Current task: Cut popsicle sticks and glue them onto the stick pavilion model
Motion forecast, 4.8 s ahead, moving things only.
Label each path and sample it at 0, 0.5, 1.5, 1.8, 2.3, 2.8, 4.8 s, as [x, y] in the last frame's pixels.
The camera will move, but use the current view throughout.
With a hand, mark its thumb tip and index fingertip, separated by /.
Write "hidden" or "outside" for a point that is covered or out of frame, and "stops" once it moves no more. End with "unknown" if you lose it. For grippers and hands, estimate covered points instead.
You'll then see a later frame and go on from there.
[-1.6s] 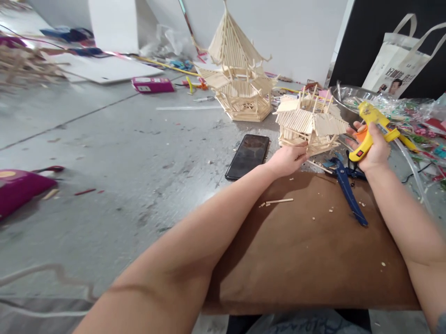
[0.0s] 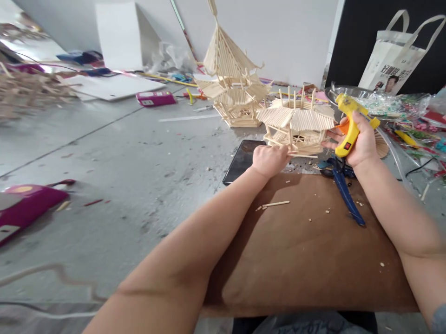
yellow hot glue gun: [352, 119] [351, 115] [346, 124] [346, 125] [351, 124] [351, 124] [383, 151]
thin wooden stick: [276, 143] [266, 132] hidden hidden hidden hidden [291, 153]
left hand: [291, 153]/[282, 155] [277, 142]/[270, 144] [271, 138]/[269, 139] [277, 141]/[277, 144] [274, 138]/[273, 142] [275, 138]/[277, 140] [281, 150]/[274, 149]
right hand: [354, 112]/[345, 126] [354, 110]/[345, 121] [351, 120]/[343, 130] [351, 121]/[343, 130] [356, 120]/[347, 130] [355, 121]/[347, 131] [387, 148]/[396, 155]

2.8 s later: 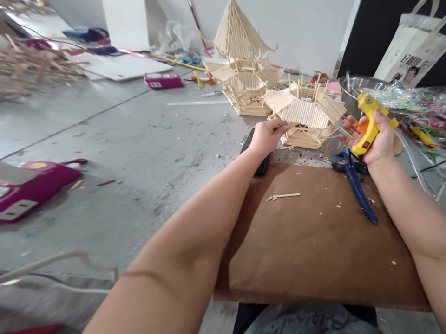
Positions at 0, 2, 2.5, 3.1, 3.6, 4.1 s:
yellow hot glue gun: [371, 116] [398, 148] stops
thin wooden stick: hidden [304, 144] [309, 145] [309, 137] stops
left hand: [287, 127]/[288, 130] [293, 140]/[286, 139] [296, 140]/[290, 140] [298, 132]/[301, 136] [300, 128]/[302, 135] [303, 127]/[305, 134]
right hand: [375, 113]/[365, 123] [401, 145]/[410, 153] [334, 149]/[334, 154] [320, 138]/[324, 145] stops

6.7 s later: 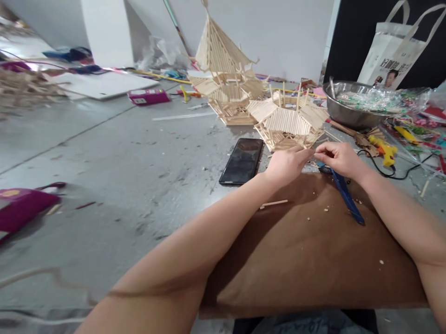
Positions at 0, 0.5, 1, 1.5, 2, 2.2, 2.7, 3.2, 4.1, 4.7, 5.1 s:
blue cutting pliers: [343, 188] [342, 179] [364, 152] [384, 115] [377, 122] [377, 129] [371, 132] [364, 136] [331, 155] stops
thin wooden stick: [311, 152] [313, 154] [303, 151] [315, 161] [323, 168] [332, 178] [318, 146] [330, 166] [319, 149] stops
left hand: [310, 157]/[313, 155] [312, 156]/[311, 164] [311, 139]/[312, 145] [316, 139]/[309, 146] [333, 158]/[325, 161] [344, 167]/[333, 170] [317, 143]/[313, 146] [324, 170]/[323, 174] [318, 152]/[315, 161] stops
right hand: [313, 157]/[315, 159] [333, 190]/[353, 191] [364, 161]/[370, 166] [379, 147]/[382, 148] [370, 154]/[350, 142] [359, 154]/[349, 148] [341, 158]/[346, 154] [340, 160]/[344, 157] [336, 175]/[331, 156] [336, 174]/[332, 158] [336, 175]/[333, 162]

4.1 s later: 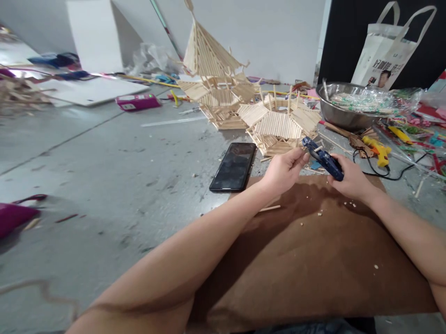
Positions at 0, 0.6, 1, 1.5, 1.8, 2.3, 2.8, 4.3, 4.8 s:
right hand: [330, 178]/[325, 159] [329, 177]/[325, 161] [330, 178]/[327, 165] [327, 179]/[326, 170] [328, 180]/[324, 167] [329, 180]/[324, 163] [329, 179]/[328, 173] [329, 181]/[324, 165] [328, 182]/[327, 175]

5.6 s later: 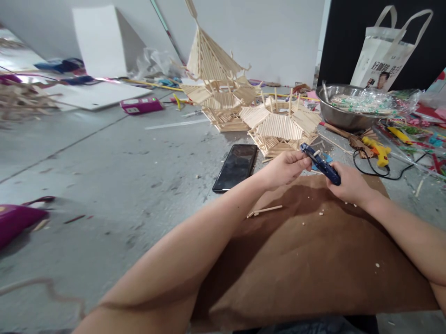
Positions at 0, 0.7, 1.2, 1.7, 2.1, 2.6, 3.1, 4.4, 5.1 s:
blue cutting pliers: [321, 163] [336, 155] [333, 160] [332, 161] [332, 161] [332, 161] [332, 161] [333, 161] [346, 138]
thin wooden stick: [309, 158] [305, 170] [285, 151] [285, 144] [283, 144] [283, 144] [284, 144] [307, 164] [311, 166]
left hand: [315, 160]/[307, 171] [314, 164]/[309, 174] [277, 146]/[282, 148] [280, 142]/[283, 144] [277, 140]/[280, 143] [278, 141]/[281, 144] [278, 141]/[281, 144] [310, 166]/[311, 173] [317, 168]/[312, 175]
right hand: [328, 181]/[327, 174] [334, 166]/[348, 155] [333, 170]/[342, 158] [333, 170]/[341, 158] [332, 170]/[341, 159] [333, 171]/[341, 159] [334, 170]/[345, 162] [331, 171]/[339, 166] [343, 156]/[349, 163]

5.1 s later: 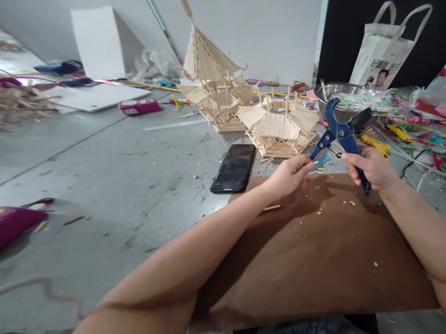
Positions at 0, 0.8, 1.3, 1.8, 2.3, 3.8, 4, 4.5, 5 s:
blue cutting pliers: [343, 136] [329, 152] [321, 161] [321, 162] [322, 163] [330, 159] [330, 159] [329, 160] [331, 156]
thin wooden stick: [309, 165] [305, 156] [307, 157] [307, 157] [308, 158] [279, 144] [276, 142] [277, 142] [283, 146]
left hand: [314, 167]/[310, 174] [308, 157]/[308, 165] [312, 160]/[309, 169] [312, 159]/[304, 172] [313, 160]/[306, 173] [272, 141]/[274, 142] [270, 139]/[271, 140] [270, 138]/[274, 137] [275, 145]/[277, 144]
right hand: [340, 155]/[347, 162] [334, 172]/[329, 157] [329, 179]/[324, 161] [329, 179]/[324, 162] [329, 181]/[326, 169] [334, 170]/[344, 163] [334, 170]/[344, 164] [334, 170]/[343, 164] [336, 167]/[342, 160]

